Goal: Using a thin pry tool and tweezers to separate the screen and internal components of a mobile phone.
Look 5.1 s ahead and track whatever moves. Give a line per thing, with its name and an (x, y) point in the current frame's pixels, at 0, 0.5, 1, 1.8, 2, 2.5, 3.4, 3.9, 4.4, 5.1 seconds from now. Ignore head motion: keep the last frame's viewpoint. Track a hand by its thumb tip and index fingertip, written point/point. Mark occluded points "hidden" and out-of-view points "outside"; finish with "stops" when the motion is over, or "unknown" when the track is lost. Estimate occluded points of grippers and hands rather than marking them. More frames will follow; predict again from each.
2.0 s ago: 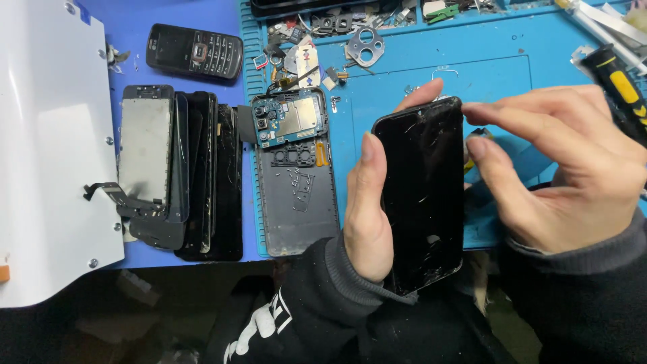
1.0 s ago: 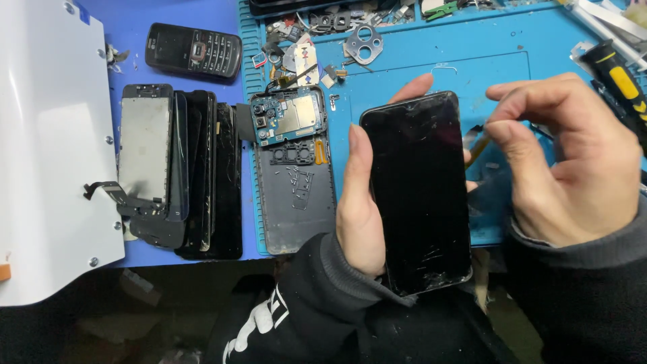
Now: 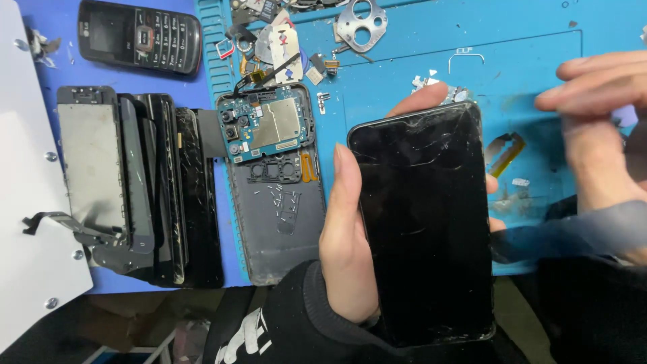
cracked black smartphone: (425, 222) (428, 221) (433, 232) (438, 255) (441, 264) (447, 267) (442, 251) (433, 254) (441, 257) (429, 209)
thin translucent plastic pry sheet: (568, 233) (564, 232) (579, 248) (586, 249) (585, 255) (597, 254) (598, 246) (585, 255) (607, 263) (584, 211)
black curved tweezers: hidden hidden hidden hidden hidden outside outside outside outside (617, 126)
left hand: (334, 142)/(428, 114) (339, 139)/(436, 113) (343, 147)/(443, 119) (343, 154)/(450, 103) (343, 160)/(453, 104) (348, 163)/(463, 100) (355, 171)/(455, 99) (340, 169)/(445, 109) (348, 160)/(455, 119) (333, 133)/(432, 106)
right hand: (578, 107)/(573, 127) (547, 121)/(550, 130) (529, 127)/(538, 126) (512, 184)/(507, 156) (509, 186)/(511, 156) outside outside outside outside (567, 116)/(554, 116)

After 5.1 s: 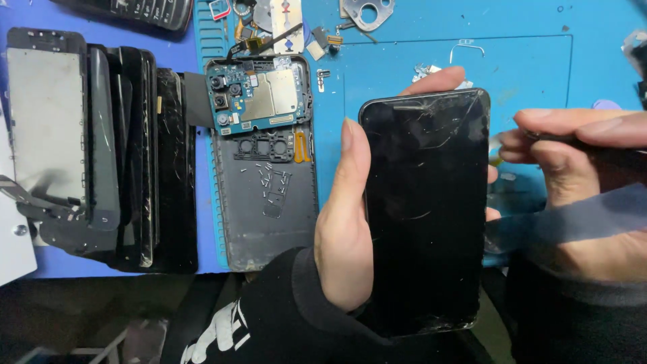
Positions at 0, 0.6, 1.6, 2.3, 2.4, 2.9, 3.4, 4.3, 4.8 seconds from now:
cracked black smartphone: (425, 210) (420, 215) (422, 222) (434, 224) (430, 219) (423, 220) stops
thin translucent plastic pry sheet: (566, 220) (546, 225) (549, 241) (547, 255) (553, 233) (548, 231) (542, 233) stops
black curved tweezers: (591, 148) (562, 157) (558, 182) (590, 131) (584, 130) (550, 149) (551, 152) (558, 155) (561, 151)
left hand: (338, 129)/(434, 112) (339, 126)/(437, 100) (341, 131)/(439, 101) (375, 143)/(463, 125) (358, 135)/(449, 121) (340, 130)/(437, 113) (340, 128)/(436, 105) (341, 132)/(438, 114) (342, 131)/(437, 112)
right hand: (547, 134)/(534, 132) (521, 154)/(503, 142) (507, 176)/(548, 143) (621, 143)/(595, 134) (590, 154)/(567, 142) (531, 142)/(541, 147) (530, 140)/(550, 121) (531, 141)/(540, 123) unknown

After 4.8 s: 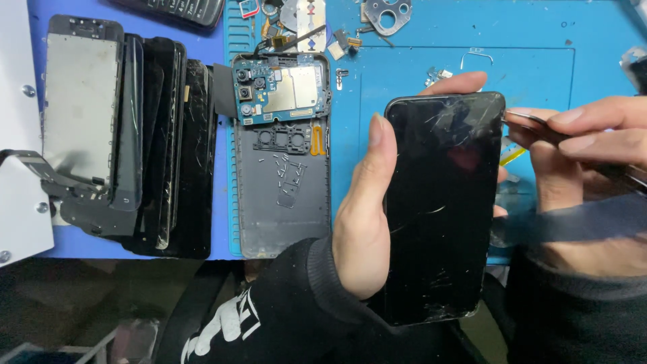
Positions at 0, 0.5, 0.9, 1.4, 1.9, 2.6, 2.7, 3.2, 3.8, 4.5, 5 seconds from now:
thin translucent plastic pry sheet: (571, 222) (577, 229) (573, 221) (582, 211) (579, 214) (576, 217) (575, 218) (556, 227) (574, 213) (574, 215) (577, 219)
black curved tweezers: (585, 143) (590, 138) (594, 134) (597, 143) (616, 128) (584, 151) (581, 150) (531, 137) (597, 141) (613, 120) (594, 164)
left hand: (369, 112)/(461, 99) (374, 111)/(467, 102) (368, 113)/(465, 95) (359, 115)/(454, 94) (360, 107)/(458, 83) (369, 111)/(465, 89) (368, 111)/(464, 89) (368, 112)/(464, 85) (366, 111)/(458, 92) (365, 110)/(460, 81) (365, 113)/(460, 83)

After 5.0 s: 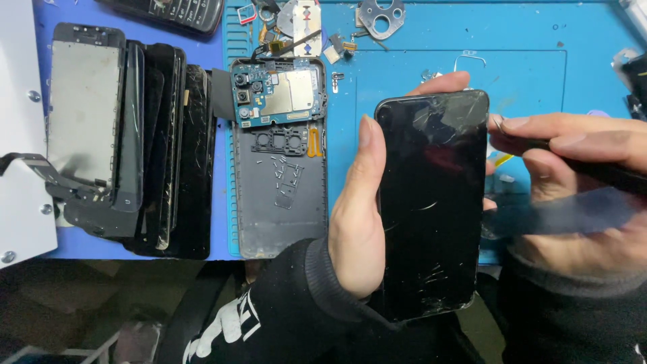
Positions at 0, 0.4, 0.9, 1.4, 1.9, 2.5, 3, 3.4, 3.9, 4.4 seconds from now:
cracked black smartphone: (431, 204) (434, 204) (433, 207) (438, 209) (438, 209) (422, 211) (431, 218) (429, 216) (420, 218) (415, 217)
thin translucent plastic pry sheet: (561, 214) (547, 222) (559, 222) (569, 221) (572, 216) (541, 200) (545, 208) (547, 204) (544, 197) (537, 201)
black curved tweezers: (576, 162) (576, 163) (573, 172) (598, 137) outside (577, 220) (583, 220) stops
left hand: (358, 117)/(450, 88) (368, 118)/(457, 89) (362, 112)/(455, 90) (365, 113)/(459, 96) (370, 113)/(464, 90) (343, 125)/(438, 73) (358, 127)/(449, 74) (357, 123)/(448, 70) (334, 110)/(437, 61) (336, 109)/(438, 66)
right hand: (539, 140)/(547, 148) (538, 141)/(555, 146) (529, 141)/(549, 147) (604, 158)/(583, 131) outside/(629, 160) (603, 248)/(632, 218) outside outside outside outside

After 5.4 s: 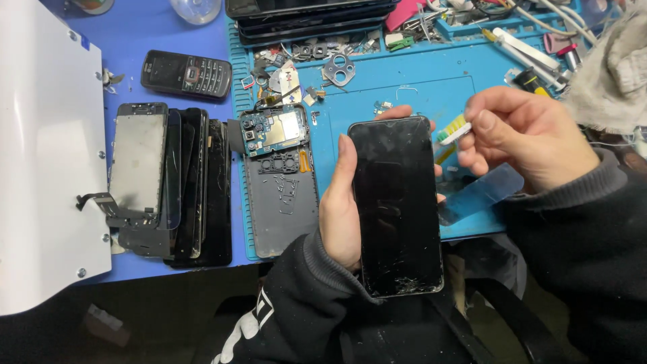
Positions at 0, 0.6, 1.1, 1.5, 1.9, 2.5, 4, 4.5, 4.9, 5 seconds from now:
cracked black smartphone: (396, 206) (397, 212) (397, 211) (396, 214) (397, 211) (396, 216) (405, 198) (401, 190) (394, 189) (391, 188)
thin translucent plastic pry sheet: (482, 193) (483, 203) (486, 205) (483, 204) (484, 203) (483, 211) (481, 182) (474, 183) (470, 169) (465, 167)
small brush with yellow-green bristles: (455, 129) (473, 94) (444, 137) (434, 156) (435, 154) (434, 156) hidden hidden (557, 132) (557, 132)
left hand: (338, 133)/(405, 110) (343, 136)/(410, 120) (345, 133)/(414, 120) (348, 134)/(416, 124) (347, 131)/(416, 122) (348, 133)/(416, 122) (353, 124)/(414, 103) (352, 120)/(414, 100) (344, 118)/(403, 97) (340, 115)/(399, 92)
right hand: (480, 117)/(470, 119) (475, 100)/(467, 103) (468, 112)/(459, 113) (458, 113)/(450, 117) (456, 120)/(449, 122) (455, 120)/(447, 121) unknown

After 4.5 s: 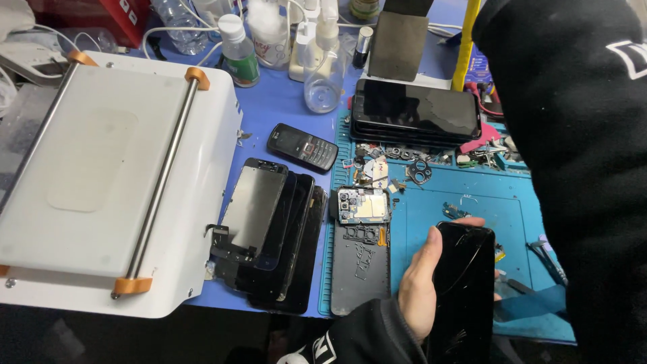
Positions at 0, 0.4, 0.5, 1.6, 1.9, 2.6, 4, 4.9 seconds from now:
cracked black smartphone: (463, 293) (457, 291) (456, 289) (459, 307) (464, 296) (486, 309) (484, 297) (487, 304)
thin translucent plastic pry sheet: (531, 304) (528, 291) (524, 289) (507, 306) (523, 308) (547, 291) (541, 307) (538, 306)
left hand: (430, 226)/(480, 222) (424, 224)/(471, 218) (423, 221)/(470, 214) (420, 237)/(467, 225) (423, 232)/(468, 222) (451, 244)/(493, 253) (452, 239)/(484, 252) (452, 241)/(485, 254)

